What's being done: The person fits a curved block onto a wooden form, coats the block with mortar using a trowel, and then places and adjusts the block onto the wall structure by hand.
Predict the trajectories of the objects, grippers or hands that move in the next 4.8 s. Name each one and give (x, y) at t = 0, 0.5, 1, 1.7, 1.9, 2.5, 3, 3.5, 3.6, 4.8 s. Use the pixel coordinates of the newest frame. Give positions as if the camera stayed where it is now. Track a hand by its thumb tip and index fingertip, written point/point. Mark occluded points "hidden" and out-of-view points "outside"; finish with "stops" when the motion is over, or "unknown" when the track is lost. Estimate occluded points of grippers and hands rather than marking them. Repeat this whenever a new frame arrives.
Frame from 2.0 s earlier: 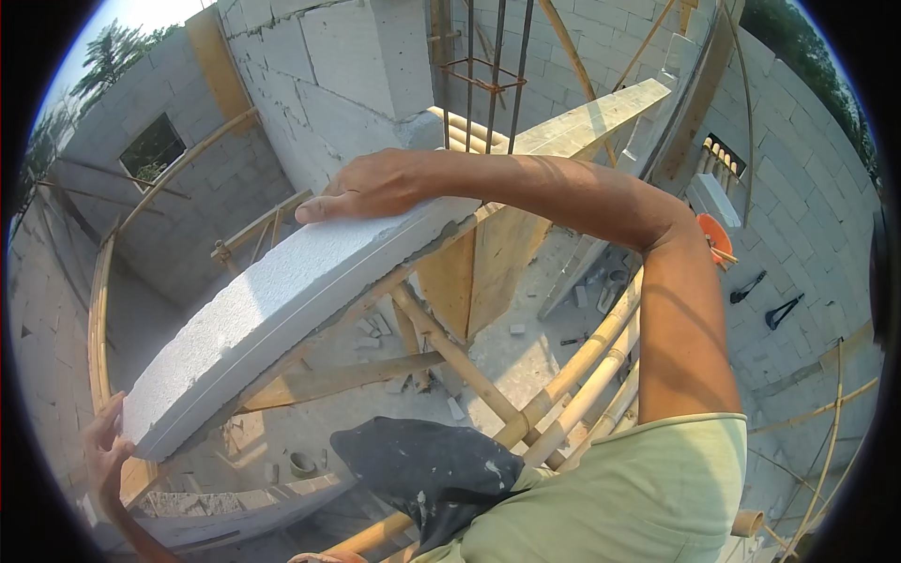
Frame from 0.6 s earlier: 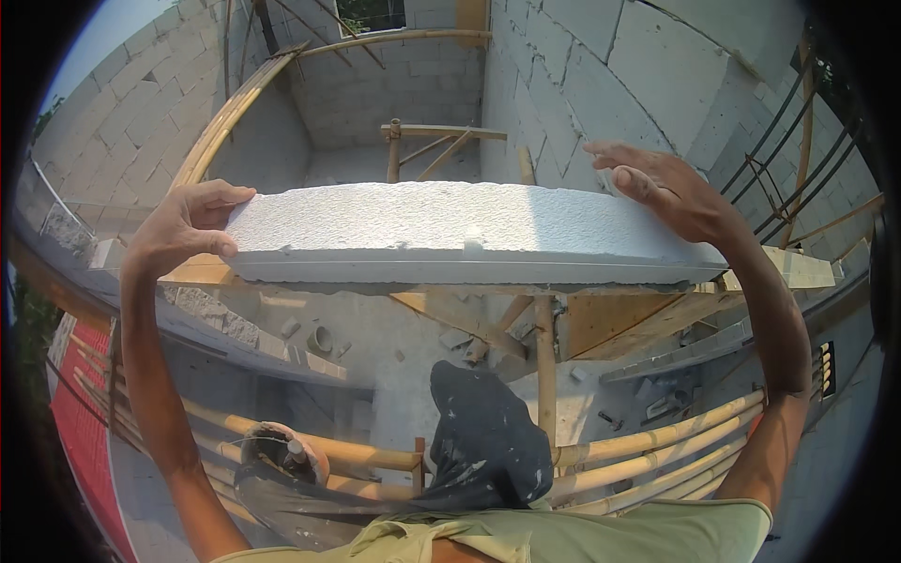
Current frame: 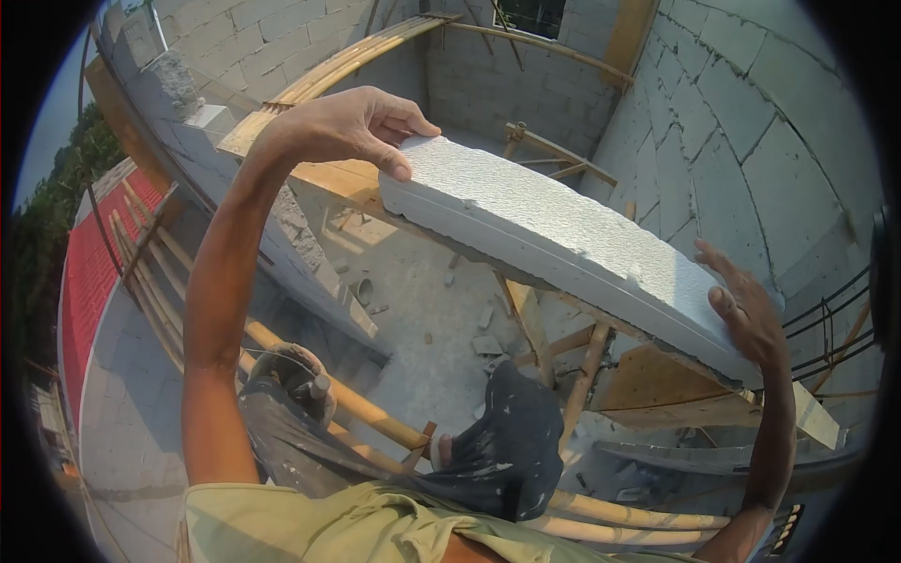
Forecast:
long white concrete block: (563, 246) (599, 244) (599, 244) (599, 244) (599, 244) (599, 244) (599, 244) (599, 244) (599, 244) (624, 262)
left hand: (408, 180)/(430, 128) (320, 226)/(307, 162) (264, 356)/(243, 321) (266, 353)/(260, 312) (270, 353)/(264, 305) (285, 349)/(283, 296) (283, 343)/(281, 292) (292, 209)/(309, 164) (400, 149)/(421, 102) (418, 204)/(449, 132)
right hand: (716, 287)/(705, 249) (765, 307)/(781, 227) (354, 408)/(343, 381) (326, 388)/(328, 385) (323, 388)/(324, 385) (335, 395)/(337, 386) (330, 394)/(331, 382) (606, 248)/(610, 211) (773, 290)/(773, 257) (716, 359)/(751, 285)

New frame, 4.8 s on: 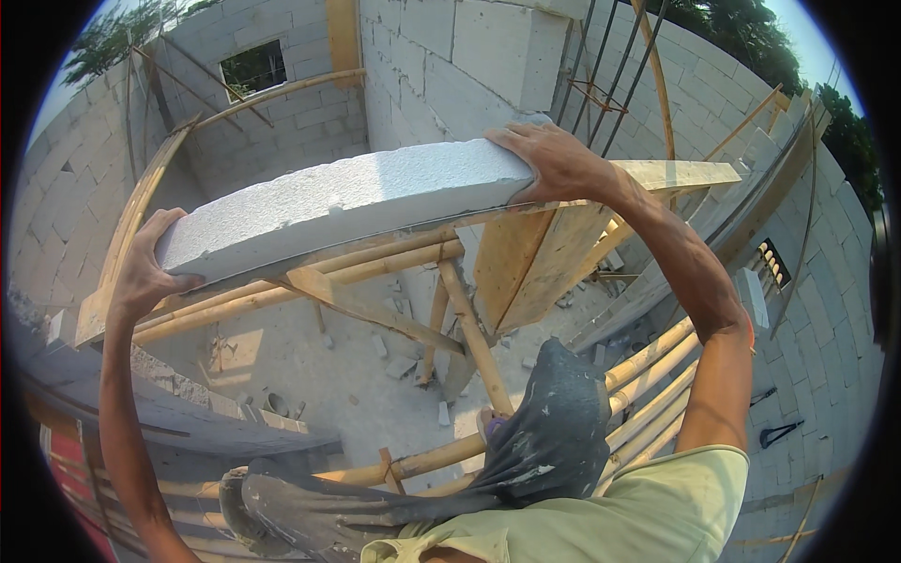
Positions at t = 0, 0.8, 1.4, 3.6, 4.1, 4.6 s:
long white concrete block: (352, 204) (350, 188) (336, 101) (76, 438) hidden outside
mortar trowel with pale handle: (265, 499) (265, 499) (265, 499) (265, 499) (272, 508) (244, 190)
left hand: (197, 283)/(189, 219) (198, 278)/(176, 209) (149, 203)/(114, 172) unknown
right hand: (514, 205)/(490, 130) (503, 182)/(487, 122) (507, 99)/(510, 44) unknown

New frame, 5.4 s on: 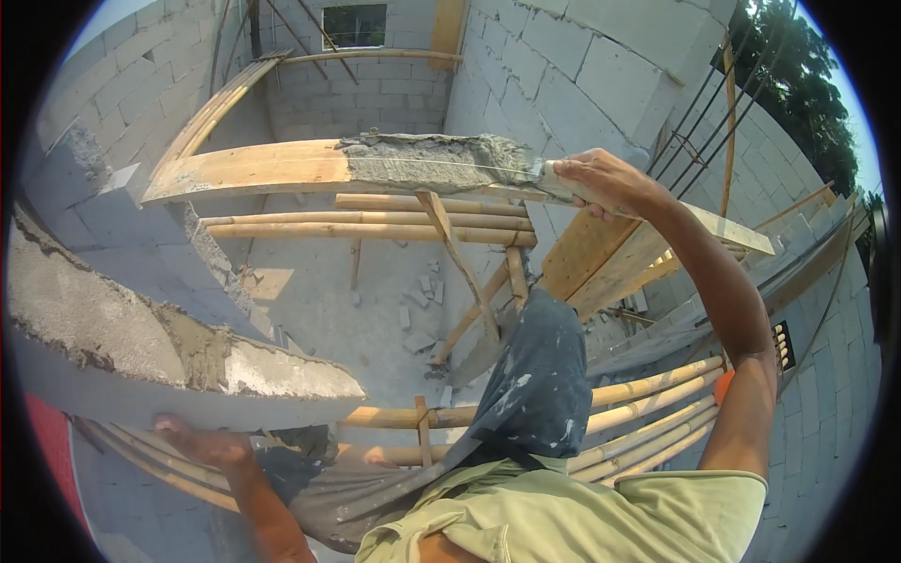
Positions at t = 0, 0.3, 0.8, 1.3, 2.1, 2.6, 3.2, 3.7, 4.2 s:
long white concrete block: (169, 359) (168, 343) (214, 317) (240, 344) (258, 344) (270, 342) (289, 343) (272, 350) (267, 355)
mortar trowel with pale handle: (528, 172) (450, 147) (337, 152) (252, 109) (323, 332) (431, 358) (243, 275) (224, 219) (263, 281)
left hand: (196, 421)/(151, 404) (175, 395)/(183, 362) (186, 339)/(203, 313) (180, 341)/(200, 305) (182, 338)/(201, 302) (180, 341)/(200, 307) (198, 328)/(224, 292) (193, 334)/(223, 297) (181, 343)/(212, 301)
right hand: (562, 162)/(566, 184) (478, 136)/(497, 165) (371, 123)/(380, 149) (356, 68)/(322, 103) (421, 348)/(373, 311) (483, 347)/(460, 341) (308, 238)/(268, 243) (288, 225)/(258, 204) (318, 246)/(277, 246)

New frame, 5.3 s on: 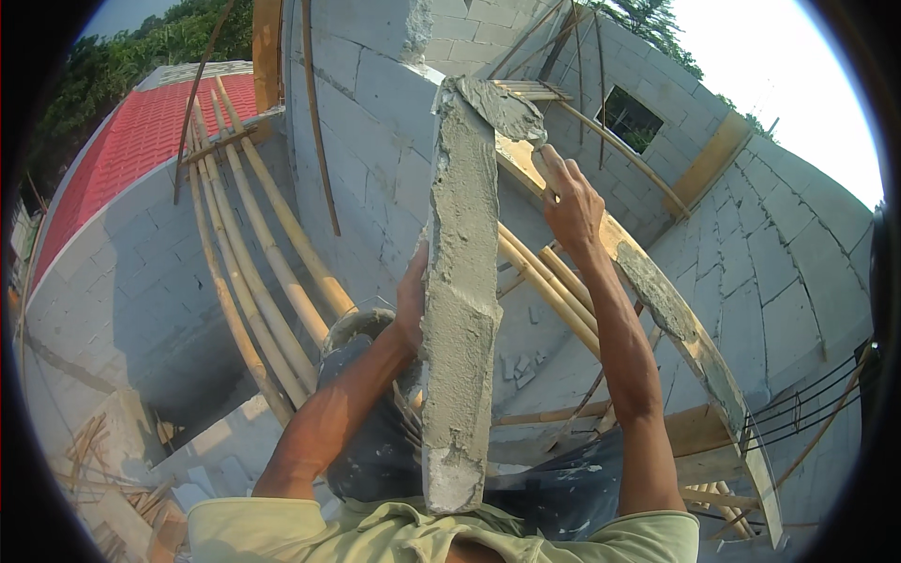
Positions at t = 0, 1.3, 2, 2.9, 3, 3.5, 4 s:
long white concrete block: (462, 289) (359, 303) (244, 310) (286, 288) (292, 291) (266, 293) (243, 282)
mortar trowel with pale handle: (521, 127) hidden (380, 374) (472, 372) (479, 383) (512, 341) (428, 380)
left hand: (419, 240)/(474, 246) (302, 234)/(338, 189) (165, 272)/(182, 229) (212, 241)/(230, 218) (213, 243)/(229, 221) (178, 274)/(190, 244) (167, 283)/(175, 242)
right hand: (553, 184)/(545, 145) (427, 380)/(423, 371) (392, 389)/(394, 385) (532, 438)/(535, 404) (521, 440)/(524, 415) (528, 422)/(543, 392) (481, 444)/(478, 424)

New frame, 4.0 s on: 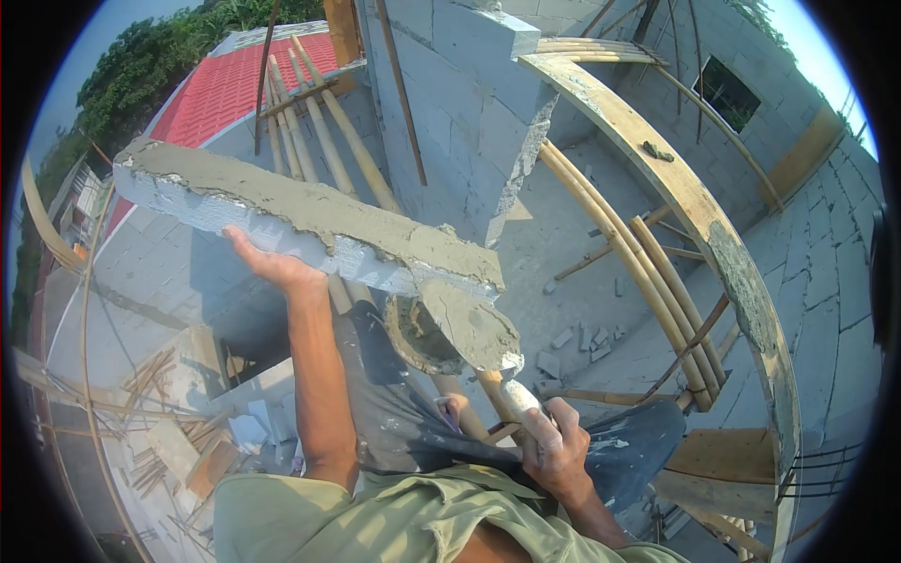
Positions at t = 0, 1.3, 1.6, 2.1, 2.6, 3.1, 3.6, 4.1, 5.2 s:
long white concrete block: (307, 225) (804, 221) (838, 385) hidden hidden (789, 516) (786, 518) (778, 526) (778, 532)
left hand: (226, 225)/(240, 187) (690, 303)/(684, 247) (774, 407)/(780, 355) unknown
right hand: (531, 424)/(530, 404) outside (602, 556)/outside (600, 556)/outside stops

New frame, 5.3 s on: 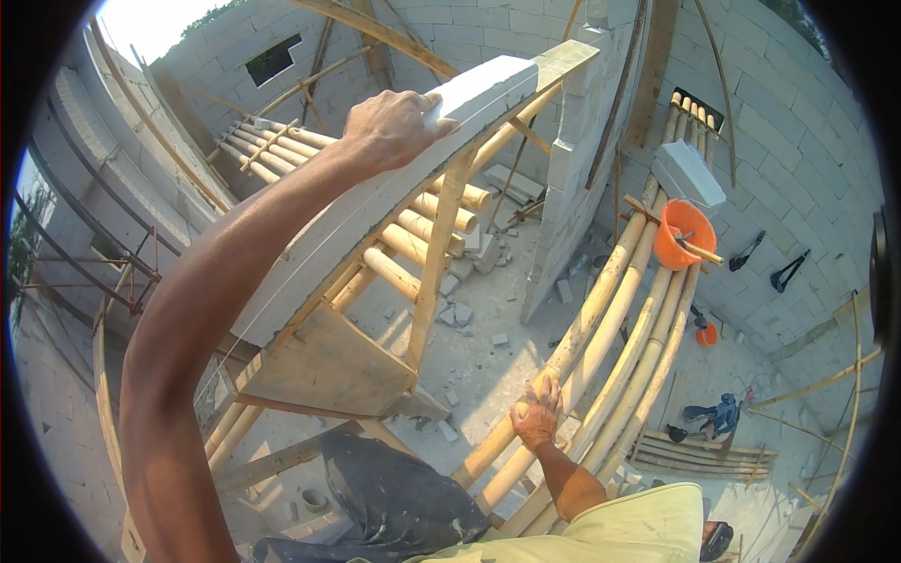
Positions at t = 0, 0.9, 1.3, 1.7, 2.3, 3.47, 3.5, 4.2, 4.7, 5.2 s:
long white concrete block: (387, 190) (369, 202) (364, 218) (365, 218) (364, 203) (362, 205) (366, 202) (373, 196) (362, 233) (252, 255)
left hand: (454, 123)/(435, 98) (399, 119)/(388, 127) (414, 140)/(370, 170) (428, 163)/(372, 180) (371, 102)/(371, 136) (375, 172)/(342, 165) (373, 173)/(342, 165) (391, 165)/(341, 121) (379, 199)/(351, 159) (289, 382)/(292, 343)

